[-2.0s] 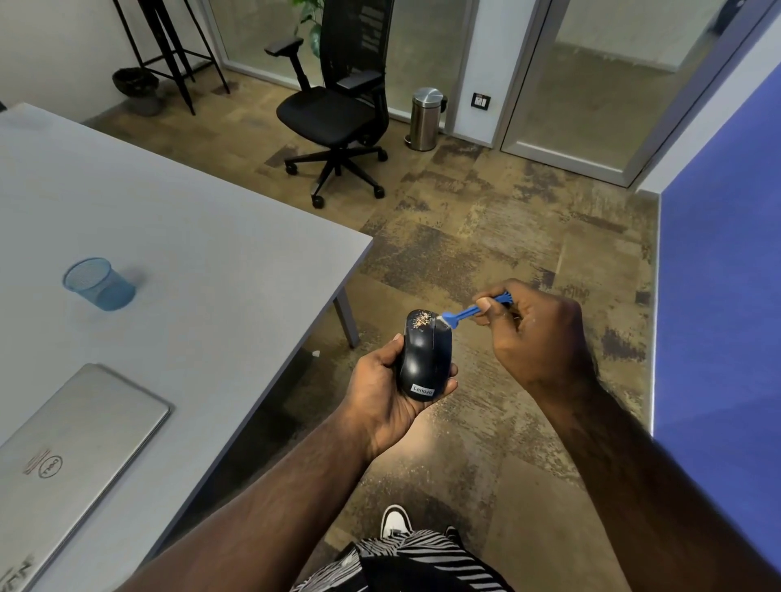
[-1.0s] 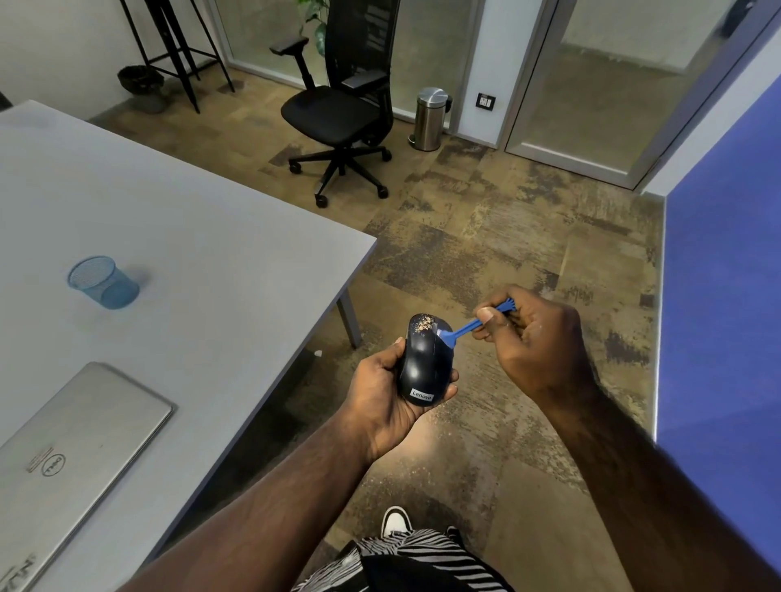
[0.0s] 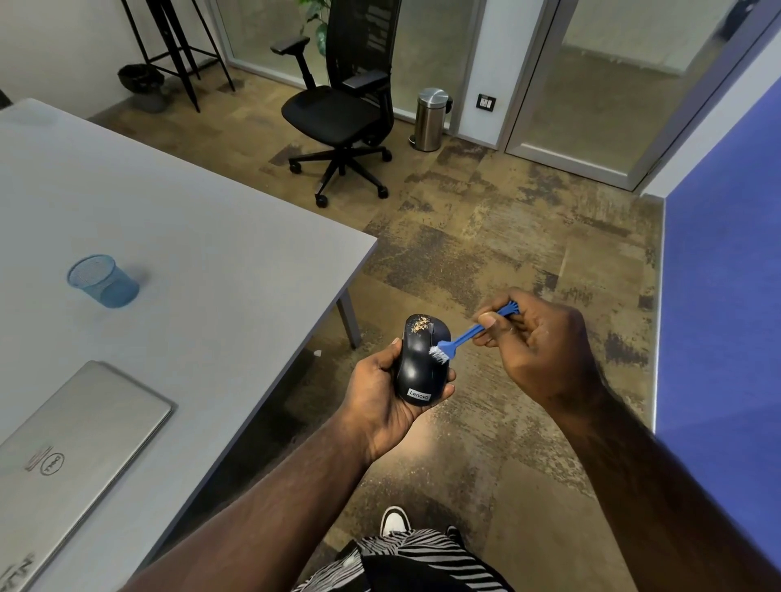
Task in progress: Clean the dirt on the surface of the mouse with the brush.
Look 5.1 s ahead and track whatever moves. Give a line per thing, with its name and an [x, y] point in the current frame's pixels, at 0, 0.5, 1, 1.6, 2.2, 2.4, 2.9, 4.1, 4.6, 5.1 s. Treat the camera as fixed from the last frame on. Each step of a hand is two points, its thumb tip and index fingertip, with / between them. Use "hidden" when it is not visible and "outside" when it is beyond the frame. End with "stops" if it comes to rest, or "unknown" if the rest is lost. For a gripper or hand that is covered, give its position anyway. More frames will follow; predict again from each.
small blue brush: [472, 332] [462, 318] [457, 318] [458, 306] [457, 305] [453, 311] [461, 310] [469, 297] [453, 316] [451, 305]
left hand: [401, 341]/[440, 348] [405, 345]/[441, 350] [406, 345]/[441, 350] stops
right hand: [488, 310]/[479, 312] [479, 305]/[472, 302] [469, 300]/[462, 302] [471, 287]/[464, 288] [471, 283]/[463, 285] [464, 293]/[457, 293] [466, 290]/[460, 295] [478, 276]/[473, 281] [464, 291]/[460, 296] [463, 287]/[457, 288]

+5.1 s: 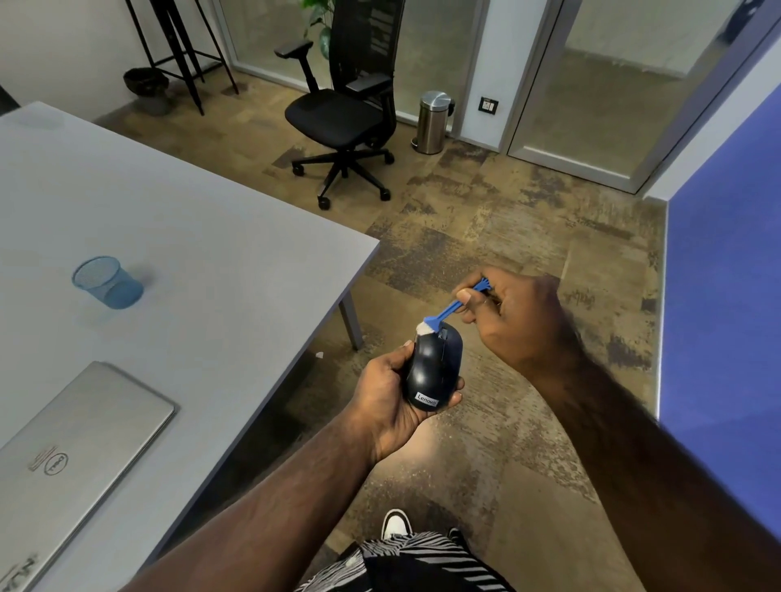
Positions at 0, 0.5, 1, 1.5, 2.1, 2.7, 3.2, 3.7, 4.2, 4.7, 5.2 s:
black computer mouse: [433, 366] [432, 364] [434, 363] [426, 357] [420, 352] [424, 357] [426, 362] [423, 362] [429, 362] [416, 362] [417, 356]
small blue brush: [454, 306] [448, 335] [450, 336] [451, 370] [473, 339] [465, 316] [472, 298] [465, 311] [467, 302] [473, 315] [474, 333]
left hand: [414, 346]/[448, 352] [413, 347]/[443, 350] [417, 347]/[445, 347] [405, 342]/[440, 343] [398, 336]/[436, 341] [405, 340]/[441, 344] [409, 344]/[441, 347] [407, 344]/[442, 348] [416, 346]/[449, 350] [399, 347]/[440, 348] [398, 342]/[441, 343]
right hand: [466, 288]/[460, 290] [458, 313]/[450, 317] [463, 328]/[451, 322] [464, 348]/[454, 346] [487, 324]/[479, 320] [478, 294]/[469, 297] [486, 281]/[478, 283] [479, 288]/[471, 291] [480, 282]/[472, 285] [486, 293]/[479, 298] [487, 315]/[479, 315]

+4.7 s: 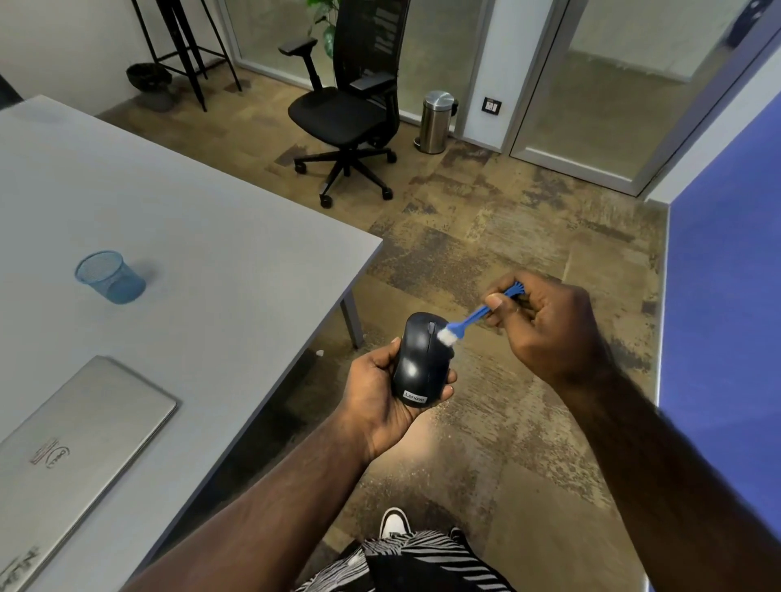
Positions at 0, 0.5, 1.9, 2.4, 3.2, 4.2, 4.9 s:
black computer mouse: [421, 360] [422, 354] [410, 342] [416, 348] [430, 358] [422, 344] [413, 342]
small blue brush: [480, 314] [481, 331] [452, 354] [451, 356] [463, 310] [483, 336] [481, 296]
left hand: [404, 345]/[445, 347] [403, 340]/[445, 342] [393, 328]/[432, 330] [391, 331]/[431, 335] [412, 338]/[445, 340] [400, 328]/[439, 334] [394, 327]/[439, 328]
right hand: [493, 292]/[486, 297] [494, 314]/[485, 314] [474, 344]/[466, 340] [471, 340]/[463, 337] [483, 302]/[473, 295] [502, 332]/[490, 325] [502, 286]/[491, 282]

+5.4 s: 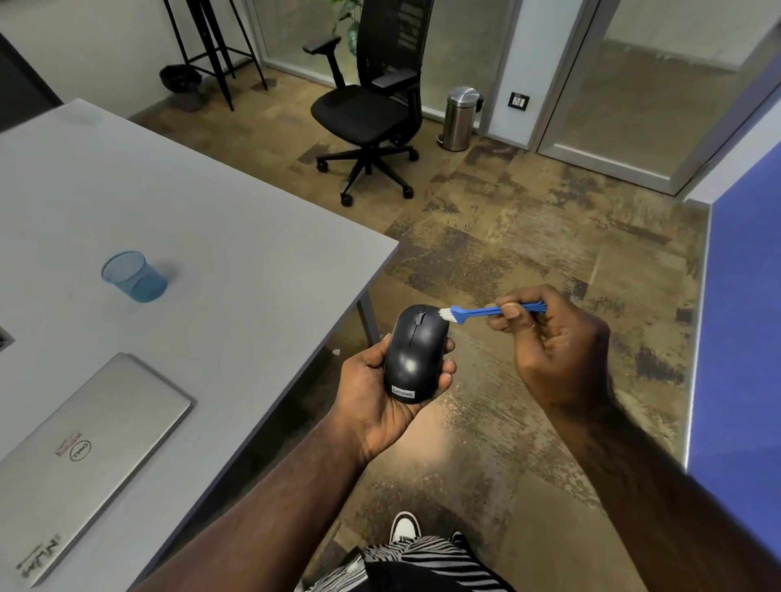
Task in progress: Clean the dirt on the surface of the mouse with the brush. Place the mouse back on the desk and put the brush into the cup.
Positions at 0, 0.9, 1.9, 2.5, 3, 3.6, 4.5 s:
black computer mouse: [415, 354] [418, 354] [426, 360] [361, 362] [207, 358] [152, 334] [203, 313]
small blue brush: [491, 310] [459, 351] [450, 337] [463, 302] [276, 305] [200, 304] [225, 303]
left hand: [399, 340]/[445, 338] [397, 339]/[443, 341] [407, 344]/[447, 346] [345, 345]/[383, 345] [210, 354]/[231, 347] [161, 338]/[173, 335] [207, 324]/[205, 327]
right hand: [517, 300]/[505, 298] [483, 342]/[469, 337] [473, 330]/[464, 325] [483, 297]/[481, 301] [284, 324]/[275, 323] [203, 319]/[193, 320] [232, 307]/[227, 313]

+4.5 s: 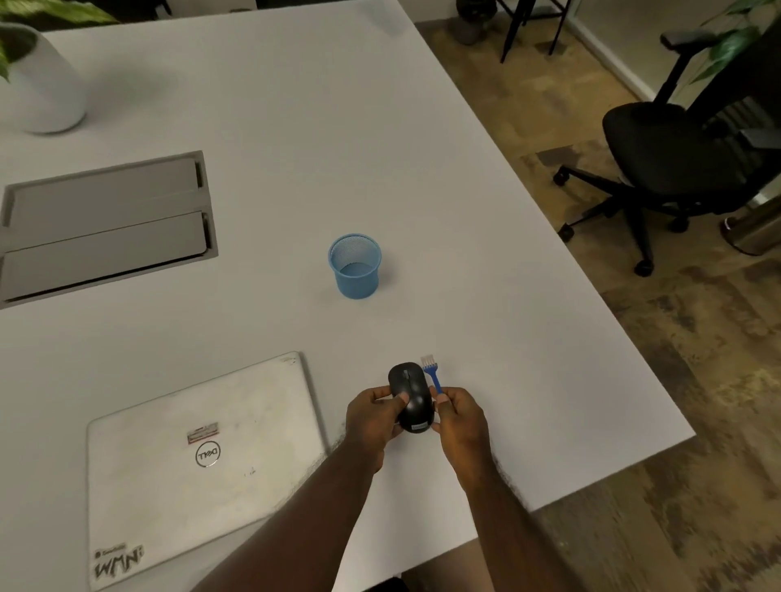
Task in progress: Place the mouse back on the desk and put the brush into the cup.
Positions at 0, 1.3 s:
small blue brush: [436, 381] [403, 275]
left hand: [402, 398]/[396, 392] [272, 399]/[258, 375]
right hand: [441, 396]/[430, 394] [414, 275]/[411, 271]

